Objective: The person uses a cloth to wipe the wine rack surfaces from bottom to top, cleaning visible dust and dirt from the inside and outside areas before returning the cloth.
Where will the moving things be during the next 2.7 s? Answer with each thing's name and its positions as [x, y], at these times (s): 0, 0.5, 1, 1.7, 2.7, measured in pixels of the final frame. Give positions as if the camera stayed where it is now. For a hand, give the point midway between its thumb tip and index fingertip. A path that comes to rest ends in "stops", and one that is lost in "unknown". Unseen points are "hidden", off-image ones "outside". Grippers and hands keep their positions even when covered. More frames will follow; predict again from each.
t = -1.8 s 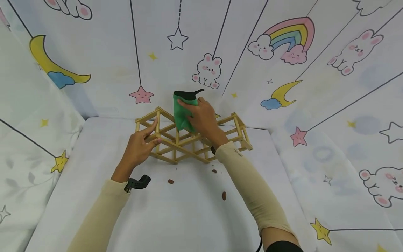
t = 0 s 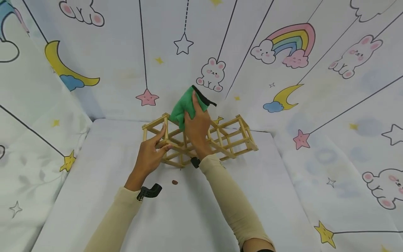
green cloth with black trim: [188, 106] [149, 114] [147, 119] [148, 117] hidden
right hand: [187, 101] [146, 111] [145, 117] [150, 104] unknown

